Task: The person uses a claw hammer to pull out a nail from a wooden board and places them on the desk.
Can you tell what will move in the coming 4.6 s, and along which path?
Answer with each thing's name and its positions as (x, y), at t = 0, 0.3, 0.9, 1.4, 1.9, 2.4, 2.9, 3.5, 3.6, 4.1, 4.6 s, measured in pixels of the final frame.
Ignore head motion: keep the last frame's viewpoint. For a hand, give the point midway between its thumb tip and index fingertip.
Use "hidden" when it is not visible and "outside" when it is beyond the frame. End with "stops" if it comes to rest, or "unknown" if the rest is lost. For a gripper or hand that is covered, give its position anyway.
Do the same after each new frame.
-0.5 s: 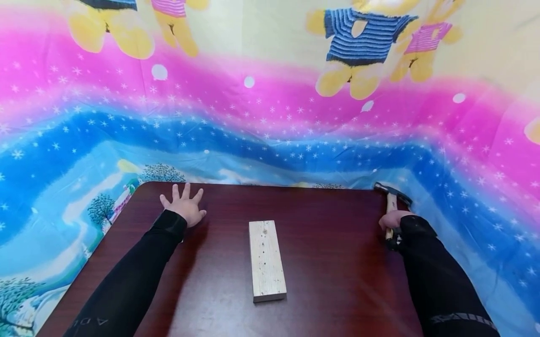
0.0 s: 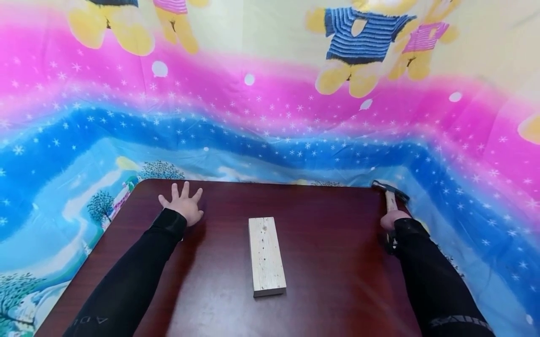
claw hammer with wooden handle: (392, 203) (394, 203) (401, 166) (372, 138) (320, 147) (289, 173) (280, 186) (275, 189) (274, 190) (270, 192) (266, 172)
left hand: (201, 200) (195, 201) (197, 201) (203, 190) (211, 174) (220, 167) (226, 165) (235, 170) (237, 174) (231, 181) (217, 169)

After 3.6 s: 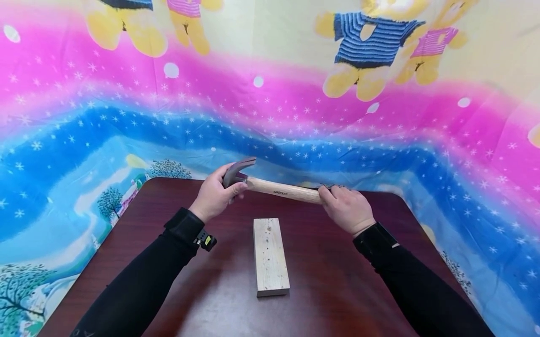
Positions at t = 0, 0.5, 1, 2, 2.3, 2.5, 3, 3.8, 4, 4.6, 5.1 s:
claw hammer with wooden handle: (282, 190) (278, 192) (274, 172) (291, 177) (295, 182) (302, 190) (318, 200) (304, 214) (301, 217) (279, 213) (273, 209)
pale wooden board: (271, 256) (271, 256) (271, 256) (271, 256) (271, 256) (271, 256) (271, 256) (278, 256) (280, 256) (284, 257) (285, 258)
left hand: (245, 174) (239, 181) (225, 168) (241, 179) (251, 191) (259, 205) (255, 225) (261, 242) stops
right hand: (323, 192) (322, 193) (345, 165) (354, 140) (347, 140) (339, 154) (325, 165) (292, 174) (281, 176) (248, 170) (241, 162)

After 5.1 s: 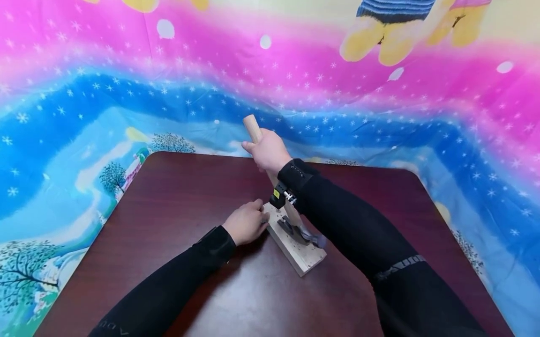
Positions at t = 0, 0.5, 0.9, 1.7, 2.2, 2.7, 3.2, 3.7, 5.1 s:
claw hammer with wooden handle: (281, 190) (281, 188) (291, 191) (287, 192) (288, 196) (288, 195) (295, 198) (304, 204) (342, 229)
right hand: (247, 140) (249, 135) (264, 135) (262, 146) (262, 144) (263, 144) (272, 147) (290, 152) (360, 201)

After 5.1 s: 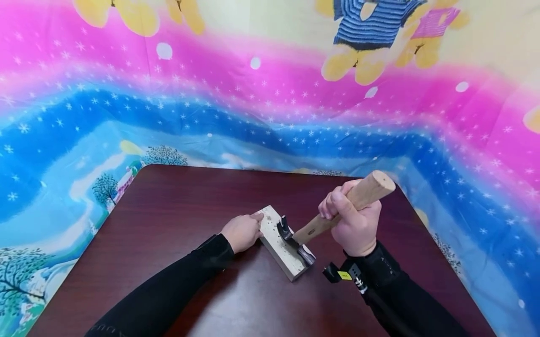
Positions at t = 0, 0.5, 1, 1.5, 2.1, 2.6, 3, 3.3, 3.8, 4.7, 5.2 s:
claw hammer with wooden handle: (324, 222) (330, 229) (353, 231) (351, 226) (356, 222) (354, 223) (350, 225) (344, 230) (346, 228) (351, 230) (350, 231)
pale wooden board: (284, 245) (284, 246) (286, 244) (296, 253) stops
thin metal nail: (278, 227) (279, 230) (287, 233) (283, 234) (296, 229) (281, 222) (282, 224) (280, 217) hidden hidden (150, 297)
left hand: (259, 236) (260, 236) (259, 233) (276, 200) (284, 227) (283, 227) (283, 229) (280, 221) (247, 197) (163, 264) (146, 289)
right hand: (339, 196) (353, 208) (391, 205) (398, 198) (400, 195) (394, 193) (389, 193) (372, 195) (366, 195) stops

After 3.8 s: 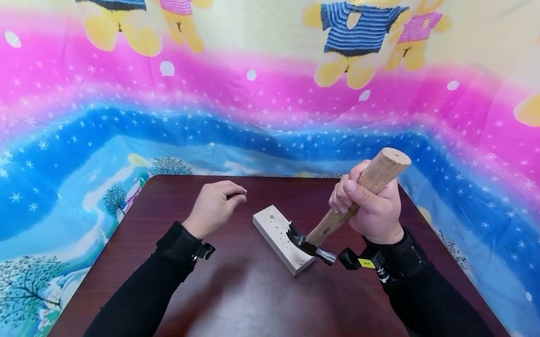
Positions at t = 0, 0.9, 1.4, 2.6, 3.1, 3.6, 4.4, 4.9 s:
claw hammer with wooden handle: (334, 219) (341, 221) (340, 222) (336, 226) (331, 222) (327, 220) (318, 218) (311, 216)
left hand: (247, 198) (169, 266) (154, 291) (167, 277) (224, 197) (311, 225) (311, 225) (305, 228)
right hand: (352, 187) (358, 189) (355, 190) (351, 188) (342, 186) (334, 186) (326, 180) (311, 174)

